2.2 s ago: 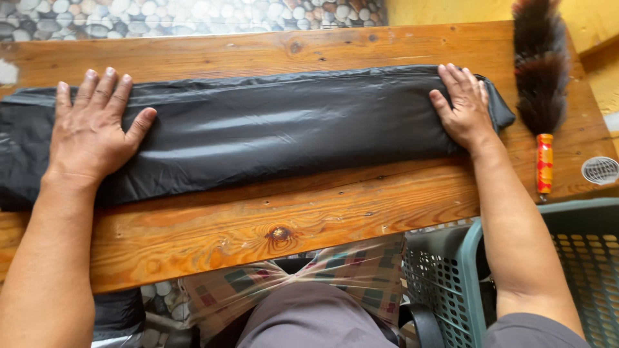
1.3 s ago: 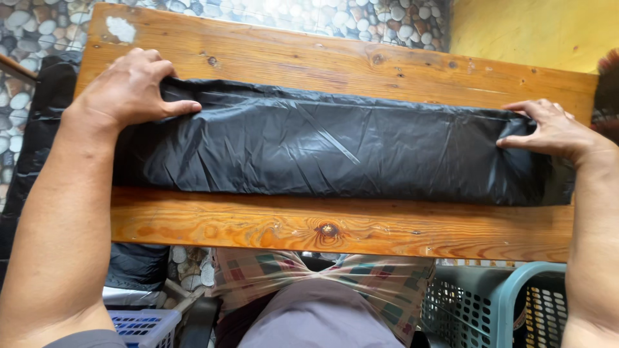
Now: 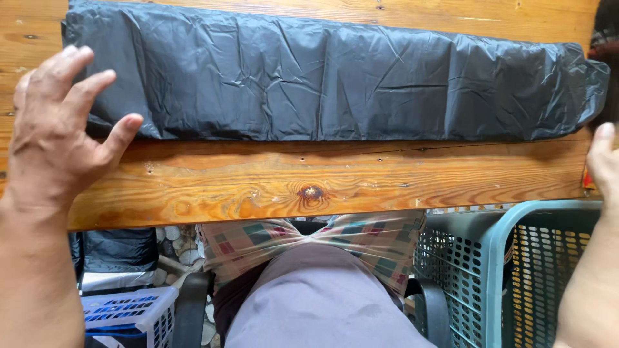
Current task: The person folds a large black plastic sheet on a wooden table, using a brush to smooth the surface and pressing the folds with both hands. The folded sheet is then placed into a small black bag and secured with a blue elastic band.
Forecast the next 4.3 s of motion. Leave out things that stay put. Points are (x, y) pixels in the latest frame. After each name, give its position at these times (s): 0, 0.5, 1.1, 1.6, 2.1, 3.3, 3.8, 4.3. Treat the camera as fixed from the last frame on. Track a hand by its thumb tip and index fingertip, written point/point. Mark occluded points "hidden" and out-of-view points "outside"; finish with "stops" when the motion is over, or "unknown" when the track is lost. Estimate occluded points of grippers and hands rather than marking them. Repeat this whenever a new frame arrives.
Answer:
black plastic sheet: (329, 82) (328, 83) (321, 83) (317, 79) (308, 86) (322, 87) (325, 93) (325, 91)
feather duster with orange handle: (609, 92) (553, 173) (217, 107) (194, 145) (564, 136) outside outside outside
left hand: (139, 118)/(109, 80) (131, 105)/(97, 65) (62, 94)/(35, 50) (121, 115)/(99, 66) (138, 116)/(124, 81) (105, 72)/(49, 46) (110, 68)/(84, 70) (89, 80)/(69, 72)

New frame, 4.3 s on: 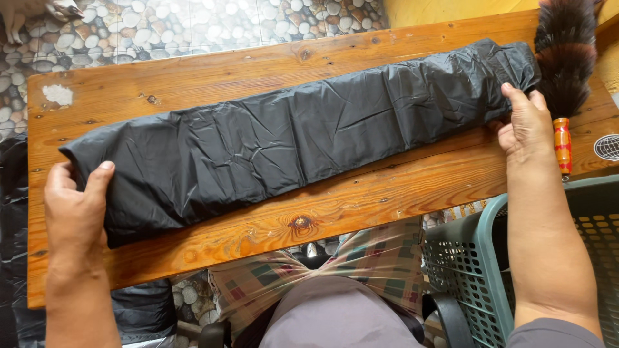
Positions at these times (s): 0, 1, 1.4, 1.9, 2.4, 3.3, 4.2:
black plastic sheet: (300, 135) (342, 168) (347, 188) (388, 219) (348, 132) (289, 128) (285, 129)
feather duster with orange handle: (565, 77) (565, 77) (565, 77) (565, 77) (565, 77) (465, 90) (112, 234)
left hand: (107, 163)/(91, 160) (203, 260)/(229, 165) (306, 144)/(338, 129) (399, 129)/(390, 116) (253, 128)/(223, 123) (106, 154)/(84, 146) (44, 166)/(35, 145)
right hand: (504, 85)/(515, 82) (328, 249)/(319, 205) (437, 232)/(413, 199) outside (614, 89)/(571, 85) (456, 149)/(467, 136) (240, 277)/(224, 240)

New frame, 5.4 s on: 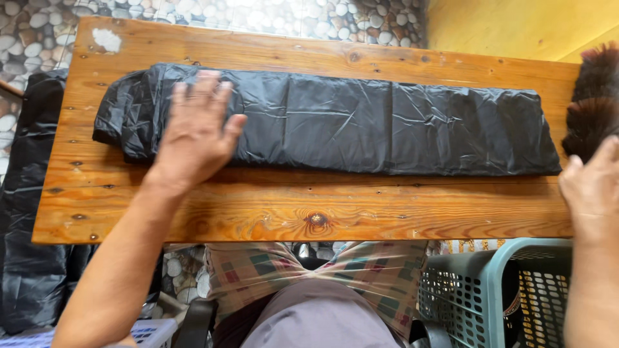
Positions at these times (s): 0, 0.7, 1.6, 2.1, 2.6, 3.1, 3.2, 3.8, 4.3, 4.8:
black plastic sheet: (329, 124) (325, 118) (331, 119) (317, 117) (314, 114) (322, 118) (327, 116) (331, 119) (343, 113) (359, 121)
left hand: (244, 117)/(231, 83) (271, 114)/(260, 81) (183, 100)/(164, 67) (183, 99)/(164, 66) (176, 96)/(163, 66) (110, 118)/(56, 116) (116, 133)/(76, 136) (174, 129)/(147, 130) (178, 126)/(146, 109) (186, 139)/(188, 103)

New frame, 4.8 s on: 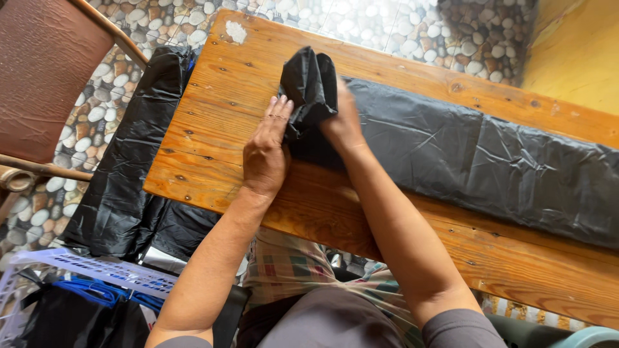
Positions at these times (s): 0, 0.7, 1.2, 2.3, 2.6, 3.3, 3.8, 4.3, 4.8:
black plastic sheet: (450, 155) (467, 163) (468, 160) (475, 161) (473, 163) (476, 164) (484, 169) (484, 168) (509, 175)
left hand: (281, 134)/(293, 103) (301, 149)/(304, 102) (340, 115)/(328, 82) (299, 114)/(283, 94) (301, 122)/(284, 112) (326, 122)/(306, 114) (342, 125)/(320, 113) (331, 120)/(321, 105) (367, 148)/(364, 104)
right hand: (321, 93)/(318, 73) (312, 121)/(313, 92) (328, 116)/(332, 81) (317, 107)/(327, 80) (323, 105)/(331, 79) (331, 109)/(337, 77) (347, 105)/(355, 72) (388, 93)/(384, 76) (375, 99)/(362, 95)

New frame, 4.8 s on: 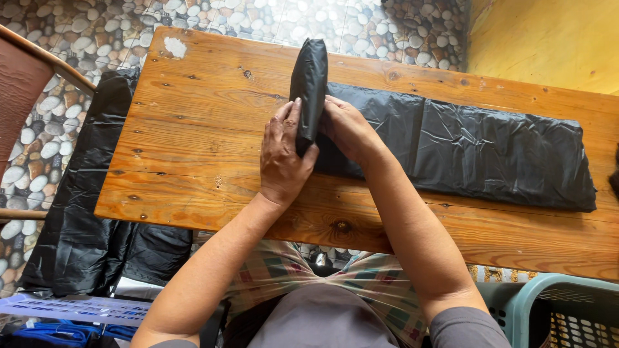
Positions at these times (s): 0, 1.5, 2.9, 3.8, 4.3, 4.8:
left hand: (311, 141)/(297, 99) (301, 158)/(315, 123) (350, 133)/(350, 105) (348, 130)/(349, 103) (329, 116)/(301, 88) (327, 116)/(302, 101)
right hand: (315, 95)/(303, 93) (354, 122)/(374, 93) (351, 135)/(360, 105) (351, 136)/(353, 114) stops

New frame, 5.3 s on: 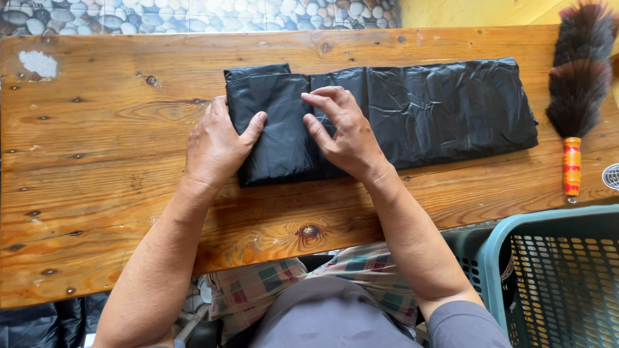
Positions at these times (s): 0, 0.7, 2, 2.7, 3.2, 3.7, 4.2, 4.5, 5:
left hand: (262, 115)/(230, 104) (243, 98)/(235, 96) (304, 144)/(325, 113) (334, 145)/(333, 120) stops
right hand: (308, 119)/(300, 96) (295, 133)/(291, 106) (356, 102)/(352, 79) (507, 162)/(513, 154) (488, 151)/(478, 153) (461, 130)/(464, 136) (453, 129)/(472, 126) (454, 132)/(472, 123) (456, 130)/(479, 123)

